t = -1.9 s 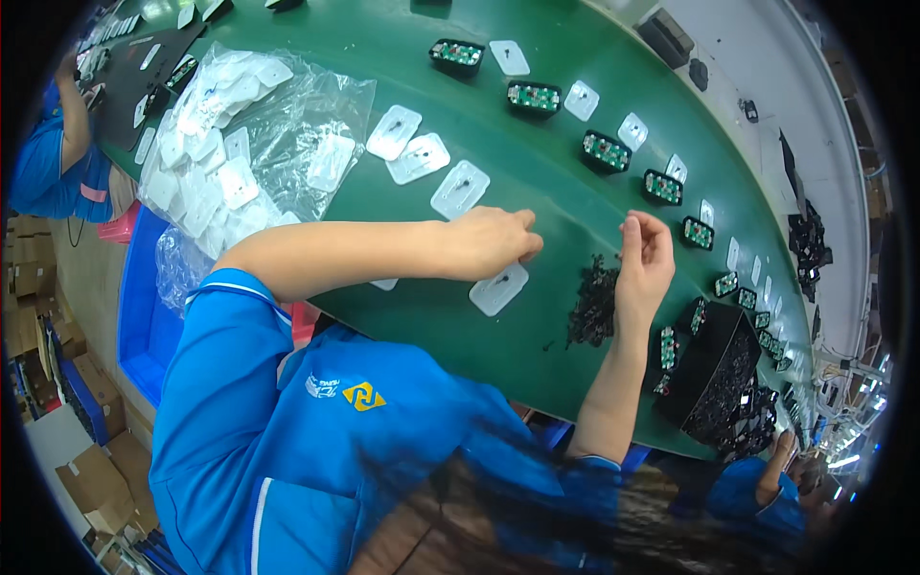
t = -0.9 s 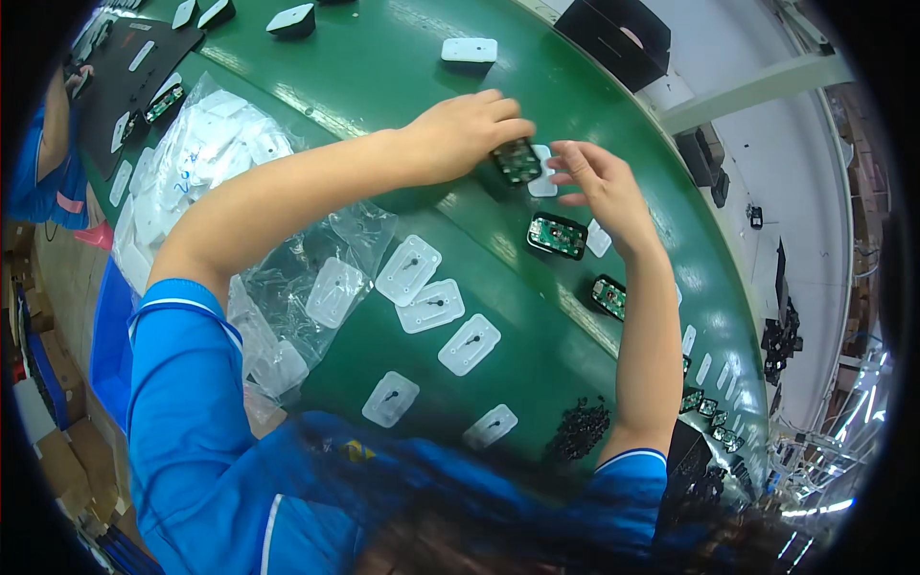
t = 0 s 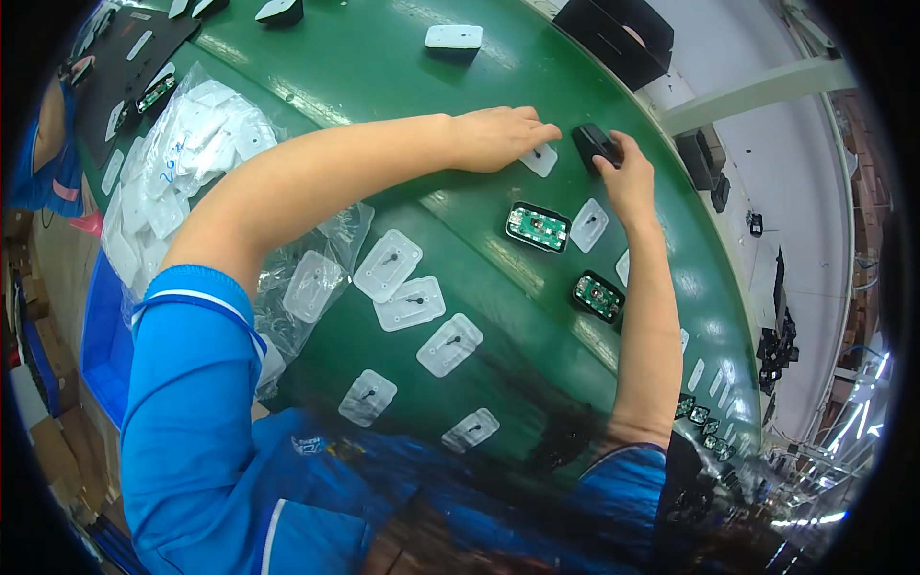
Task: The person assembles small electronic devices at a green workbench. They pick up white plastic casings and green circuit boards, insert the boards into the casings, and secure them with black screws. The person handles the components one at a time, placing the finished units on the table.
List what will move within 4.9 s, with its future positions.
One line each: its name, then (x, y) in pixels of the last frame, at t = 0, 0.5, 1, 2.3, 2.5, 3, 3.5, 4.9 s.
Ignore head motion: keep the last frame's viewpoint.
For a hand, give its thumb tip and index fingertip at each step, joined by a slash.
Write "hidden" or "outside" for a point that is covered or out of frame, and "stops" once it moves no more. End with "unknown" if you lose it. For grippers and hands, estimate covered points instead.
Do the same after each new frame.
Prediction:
black housing with circuit board: (594, 145) (529, 142) (518, 144) (492, 122) stops
white plastic cover: (539, 158) (520, 155) hidden hidden (429, 67) stops
black housing with circuit board: (538, 227) (538, 227) (538, 227) (631, 175) (622, 174) (593, 183) (580, 184) (566, 131)
white plastic cover: (588, 226) (588, 226) (588, 226) (588, 226) (586, 209) (574, 189) (567, 192) (570, 117)
black housing with circuit board: (598, 296) (598, 296) (598, 296) (598, 296) (598, 296) (598, 296) (598, 296) (557, 265)
left hand: (514, 156)/(550, 134) (490, 131)/(536, 128) (492, 141)/(530, 131) (536, 115)/(500, 86) (572, 231)/(562, 180) (555, 165)/(592, 148) (523, 165)/(577, 166) (560, 110)/(537, 109)
right hand: (596, 155)/(613, 132) (549, 159)/(553, 125) (548, 156)/(543, 129) (628, 172)/(638, 177) (633, 169)/(642, 170) (600, 201)/(613, 171) (589, 196)/(594, 166) (540, 279)/(554, 247)

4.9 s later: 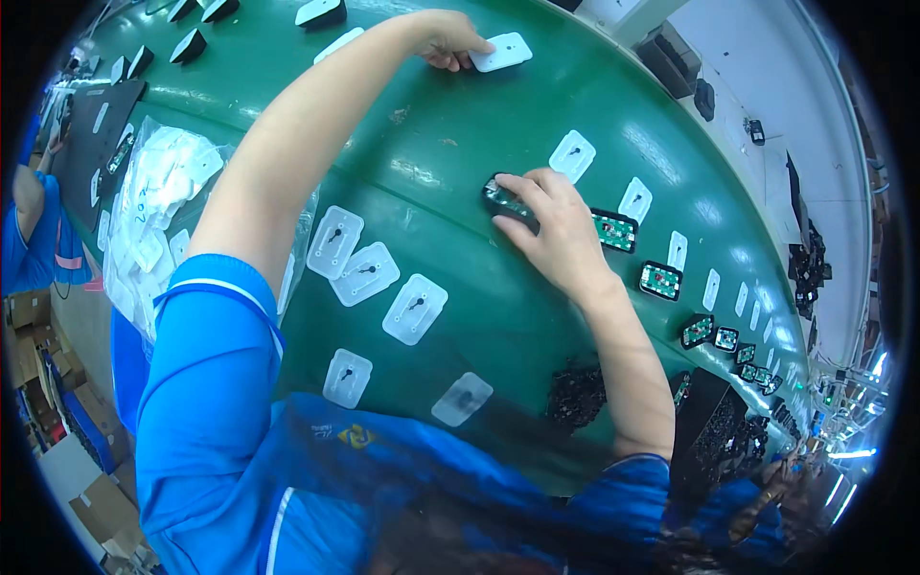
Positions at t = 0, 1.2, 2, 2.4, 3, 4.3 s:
black housing with circuit board: (502, 68) (469, 51) stops
white plastic cover: (500, 52) (465, 37) stops
black housing with circuit board: (510, 201) (476, 231) (487, 132) (475, 126) (429, 118) (425, 103)
white plastic cover: (572, 155) (529, 146) hidden hidden (425, 99) (421, 86)
black housing with circuit board: (614, 230) (614, 230) (614, 230) (614, 230) (577, 210) (576, 300)
white plastic cover: (634, 200) (634, 200) (634, 200) (634, 200) (634, 200) (604, 174)
left hand: (493, 50)/(473, 57) (487, 142)/(507, 124) (428, 131)/(481, 120) (434, 135)/(479, 118) (418, 89)/(407, 98) (574, 190)/(582, 160)
right hand: (503, 223)/(508, 184) (473, 230)/(490, 202) (499, 143)/(508, 115) (490, 143)/(500, 116) (566, 212)/(579, 168) (563, 329)/(588, 284)

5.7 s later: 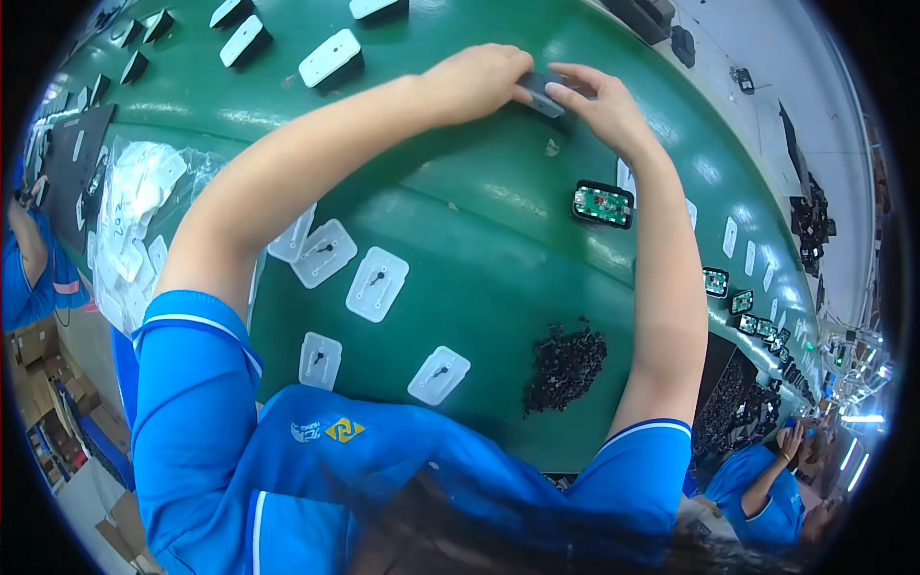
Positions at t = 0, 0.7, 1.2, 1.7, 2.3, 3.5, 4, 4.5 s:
white plastic cover: (542, 103) (541, 58) stops
black housing with circuit board: (602, 204) (597, 236) (570, 285) (655, 200) (616, 176) (593, 125) (603, 131) (603, 131)
white plastic cover: (625, 175) (625, 175) (645, 186) (618, 179) (614, 192) (599, 111) (611, 119) (611, 119)
black housing with circuit board: (670, 277) (670, 277) (670, 277) (670, 277) (670, 277) (657, 261) (660, 290) (689, 279)
white plastic cover: (689, 226) (689, 226) (689, 226) (689, 226) (689, 226) (689, 226) (686, 220) (670, 219)
left hand: (524, 97)/(522, 73) (526, 31)/(488, 5) (631, 199)/(612, 149) (586, 153)/(622, 129) (569, 154)/(604, 154) (572, 87)/(545, 66) (674, 228)/(664, 181) (636, 191)/(669, 188)
right hand: (550, 86)/(553, 72) (572, 248)/(599, 202) (561, 273)/(582, 256) (646, 207)/(660, 178) (617, 174)/(622, 153) (645, 269)/(662, 231) (657, 274)/(664, 274) (673, 284)/(693, 259)

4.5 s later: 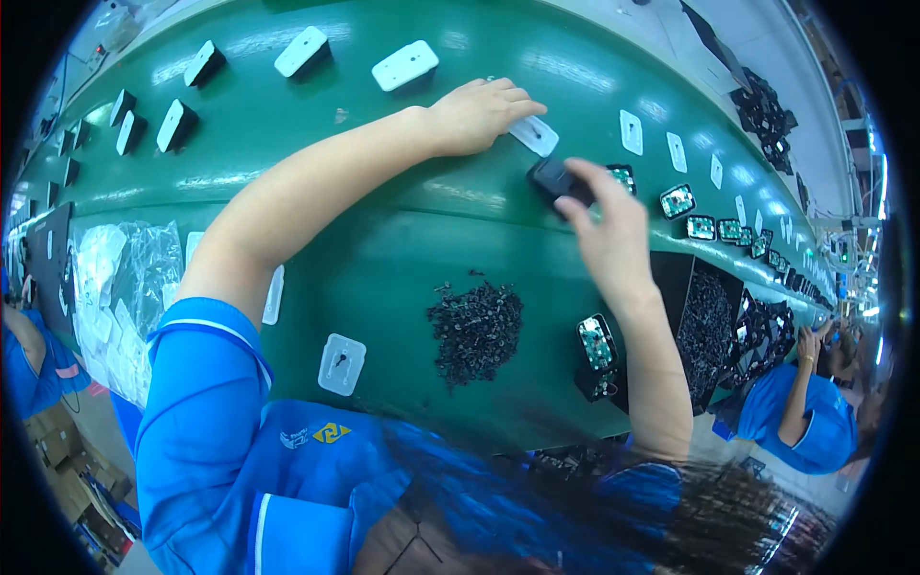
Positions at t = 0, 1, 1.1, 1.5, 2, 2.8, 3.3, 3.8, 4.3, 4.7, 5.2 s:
black housing with circuit board: (558, 183) (523, 129) (525, 128) (522, 129) (515, 129) (538, 87) (505, 78) (489, 74) stops
white plastic cover: (535, 135) (515, 139) (517, 140) (514, 139) (523, 123) (536, 100) (513, 64) (488, 58) stops
black housing with circuit board: (621, 180) (621, 180) (621, 180) (621, 180) (621, 180) (621, 180) (605, 169) (620, 170) (634, 171) (613, 132) (595, 132)
white plastic cover: (631, 132) (631, 132) (631, 132) (631, 132) (631, 132) (631, 132) (631, 132) (634, 130) (613, 138) (595, 136) (592, 145)
left hand: (504, 127)/(540, 110) (468, 116)/(523, 108) (466, 113)/(523, 107) (461, 116)/(518, 109) (459, 111)/(517, 107) (527, 90)/(519, 74) (498, 56)/(471, 53) (629, 138)/(589, 93) (574, 131)/(587, 121) (561, 122)/(602, 107) (538, 119)/(586, 114)
right hand: (565, 202)/(574, 165) (530, 129)/(532, 112) (535, 124)/(537, 110) (532, 127)/(534, 111) (530, 131)/(523, 110) (552, 107)/(560, 88) (568, 171)/(584, 147) (592, 173)/(614, 159) (621, 188)/(639, 163) (616, 147)/(621, 124) (594, 139)/(596, 117)

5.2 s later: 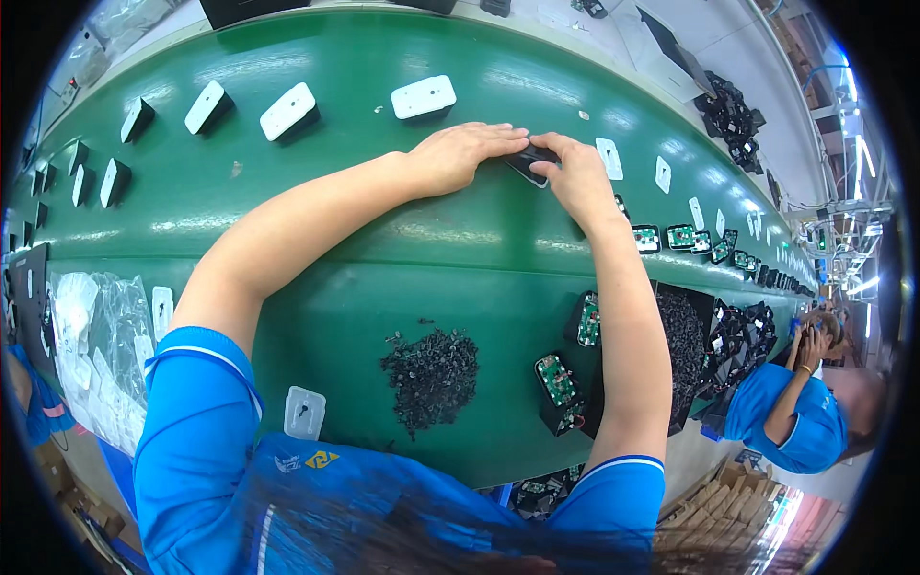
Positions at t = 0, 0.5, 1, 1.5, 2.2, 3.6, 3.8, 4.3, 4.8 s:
black housing with circuit board: (532, 160) (553, 152) (534, 159) (521, 167) (514, 155) (490, 147) (487, 147) (487, 147) hidden
white plastic cover: (529, 174) (545, 163) (530, 141) (524, 150) (517, 138) (494, 133) (493, 134) (493, 134) hidden
left hand: (475, 151)/(524, 141) (518, 158)/(532, 132) (515, 132)/(500, 141) (514, 135)/(502, 136) (512, 127)/(497, 139) (465, 119)/(475, 91) (456, 95)/(461, 70) (335, 237)/(362, 205) (289, 431)/(298, 414)
right hand: (535, 166)/(536, 142) (538, 148)/(538, 129) (597, 233)/(591, 184) (533, 158)/(528, 124) (530, 151)/(526, 124) (675, 311)/(711, 263) (698, 479)/(725, 461) (544, 492)/(554, 481) (555, 485)/(575, 478)

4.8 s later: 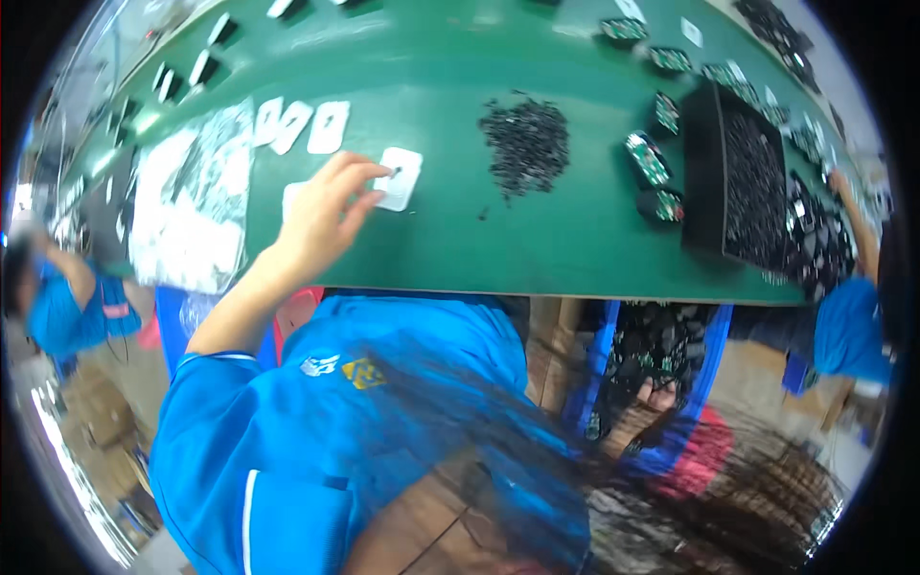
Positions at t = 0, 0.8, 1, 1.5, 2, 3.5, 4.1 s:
black housing with circuit board: (633, 358) (594, 264) (581, 267) (594, 256) (444, 192) hidden hidden
white plastic cover: (397, 178) (440, 205) (440, 199) (452, 201) (421, 202) hidden hidden
left hand: (373, 199)/(387, 172) (413, 216)/(442, 187) (415, 218)/(439, 182) (427, 218)/(445, 182) (391, 206)/(408, 171) (366, 21)/(354, 32) (319, 127)/(298, 110)
right hand: (645, 374)/(666, 371) (600, 287)/(615, 252) (609, 285)/(593, 241) (605, 278)/(608, 235) (464, 214)/(452, 172) (732, 231)/(712, 214) (637, 323)/(639, 326)

